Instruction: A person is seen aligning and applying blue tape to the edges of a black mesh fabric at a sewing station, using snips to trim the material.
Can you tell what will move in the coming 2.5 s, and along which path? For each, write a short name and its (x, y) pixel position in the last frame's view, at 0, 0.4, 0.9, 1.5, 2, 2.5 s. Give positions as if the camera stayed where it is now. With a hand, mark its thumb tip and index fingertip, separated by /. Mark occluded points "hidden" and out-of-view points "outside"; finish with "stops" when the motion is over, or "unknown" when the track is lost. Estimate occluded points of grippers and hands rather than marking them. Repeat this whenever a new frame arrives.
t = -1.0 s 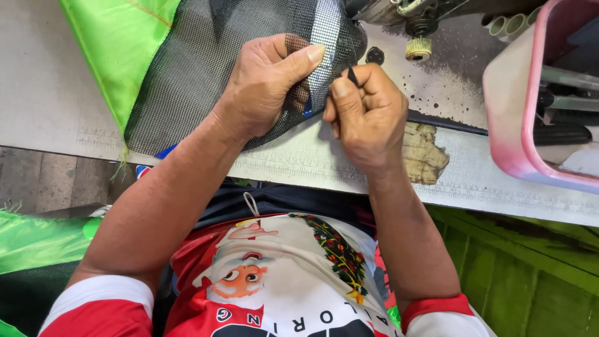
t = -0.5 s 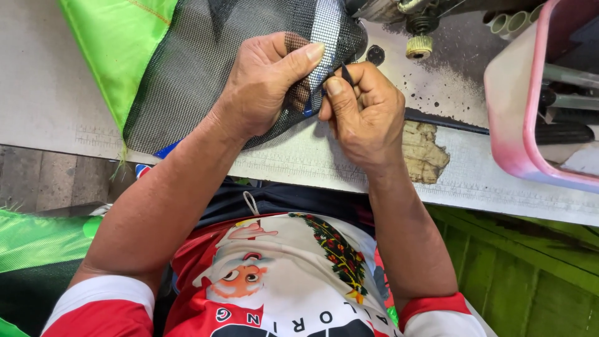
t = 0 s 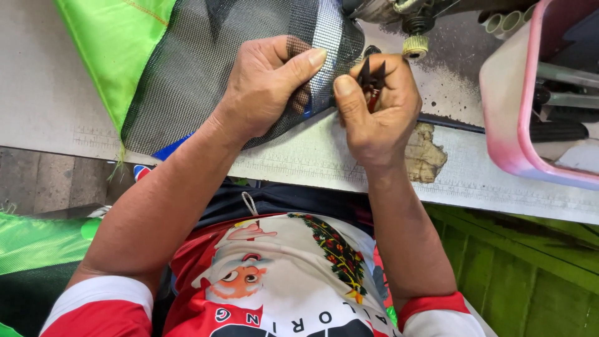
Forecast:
black mesh fabric with green panel and blue tape: (208, 66) (205, 68) (192, 74) (190, 76) (186, 80) (189, 75)
black-bladed thread snips: (372, 84) (382, 91) (371, 101) (358, 107) (345, 135) hidden
left hand: (325, 52)/(314, 77) (322, 62)/(304, 96) (300, 70)/(288, 108) (304, 78)/(286, 114) (309, 81)/(274, 120) (303, 83)/(293, 110)
right hand: (351, 72)/(351, 79) (356, 78)/(356, 92) (332, 93)/(343, 93) (317, 93)/(326, 78) (313, 119)/(323, 120) (342, 90)/(343, 104)

